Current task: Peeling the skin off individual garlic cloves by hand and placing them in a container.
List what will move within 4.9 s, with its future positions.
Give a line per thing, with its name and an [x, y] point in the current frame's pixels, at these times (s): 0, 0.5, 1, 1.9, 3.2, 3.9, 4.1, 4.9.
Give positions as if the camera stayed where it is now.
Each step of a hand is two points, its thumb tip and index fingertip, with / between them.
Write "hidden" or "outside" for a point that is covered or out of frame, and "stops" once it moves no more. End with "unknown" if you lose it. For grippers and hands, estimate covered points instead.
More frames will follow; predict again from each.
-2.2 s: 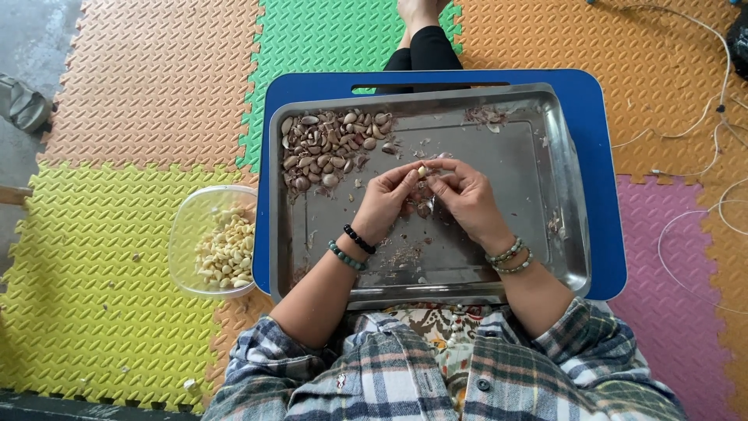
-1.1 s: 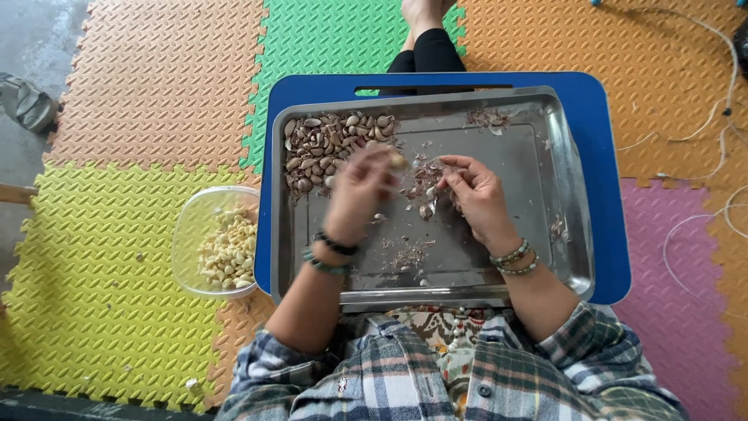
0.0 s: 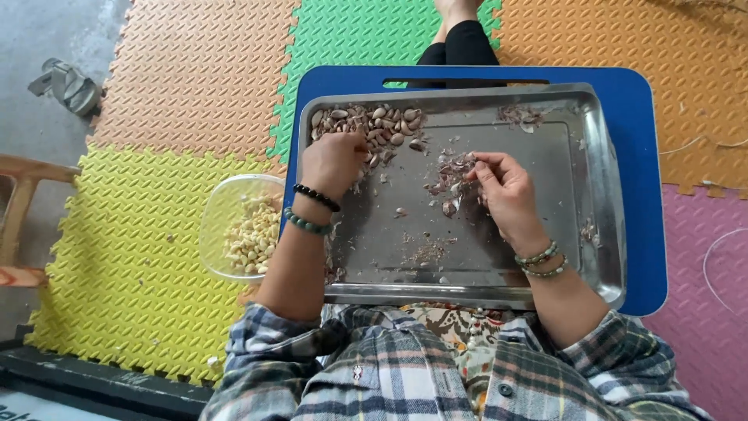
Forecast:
left hand: [359, 157]/[364, 153] [353, 186]/[350, 184] [451, 163]/[445, 157] [445, 177]/[438, 174] [455, 181]/[455, 172] [445, 176]/[440, 168] [446, 178]/[441, 169] [448, 179]/[441, 179]
right hand: [481, 161]/[474, 156] [481, 160]/[477, 158] [467, 167]/[462, 158] [453, 177]/[447, 171] [470, 164]/[463, 150] [456, 175]/[449, 169] stops

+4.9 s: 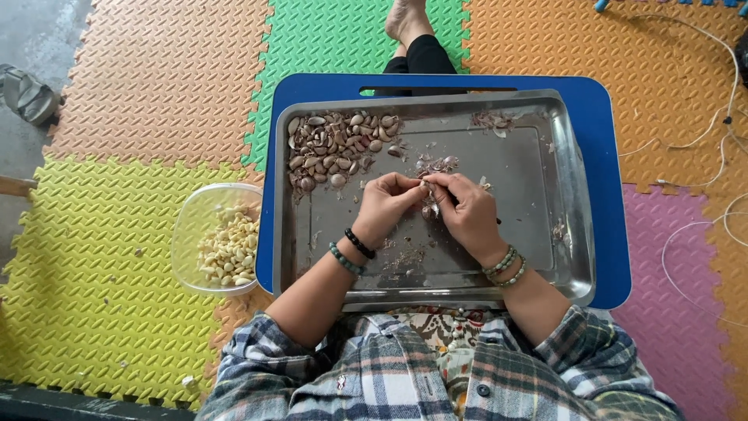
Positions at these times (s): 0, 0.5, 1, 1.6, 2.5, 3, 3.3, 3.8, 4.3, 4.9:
small purple-skinned garlic clove: [424, 184] [420, 200] [419, 176] [424, 178] stops
left hand: [425, 188]/[418, 188] [421, 200]/[417, 203] [416, 181]/[416, 170] [420, 185]/[419, 174] [418, 187]/[420, 176] [415, 181]/[420, 171] [415, 185]/[420, 175] [415, 186]/[420, 178] [415, 182]/[417, 169] [424, 189]/[421, 178]
right hand: [431, 185]/[425, 182] [449, 175]/[442, 166] [441, 178]/[433, 170] [435, 181]/[429, 176] stops

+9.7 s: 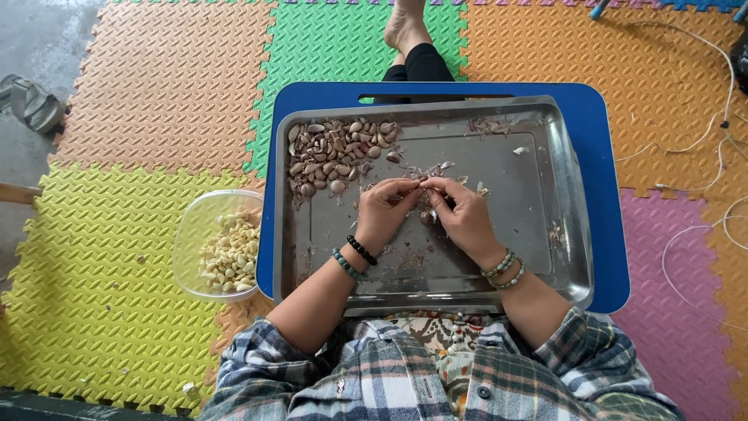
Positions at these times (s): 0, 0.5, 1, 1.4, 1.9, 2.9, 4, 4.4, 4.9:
right hand: [430, 189]/[423, 185] [433, 188]/[425, 184] [441, 185]/[431, 180] [432, 189]/[426, 178] [442, 182]/[435, 178] [443, 180]/[436, 176] [431, 188]/[427, 182] [429, 186]/[424, 182] [429, 192]/[423, 187]

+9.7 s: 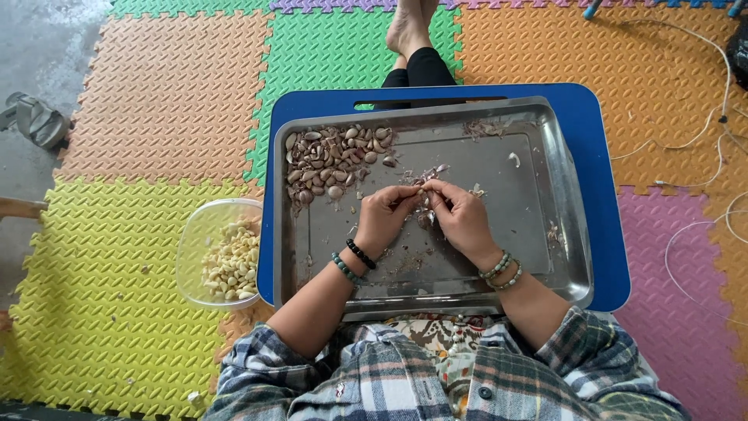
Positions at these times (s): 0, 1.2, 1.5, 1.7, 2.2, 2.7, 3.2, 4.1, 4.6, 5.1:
left hand: [419, 197]/[416, 188] [414, 194]/[412, 187] [422, 203]/[422, 190] [416, 198]/[420, 188] [411, 192]/[411, 186] [420, 198]/[419, 190] [417, 199]/[417, 195] [415, 197]/[415, 187] [406, 188]/[410, 180] [411, 190]/[415, 184]

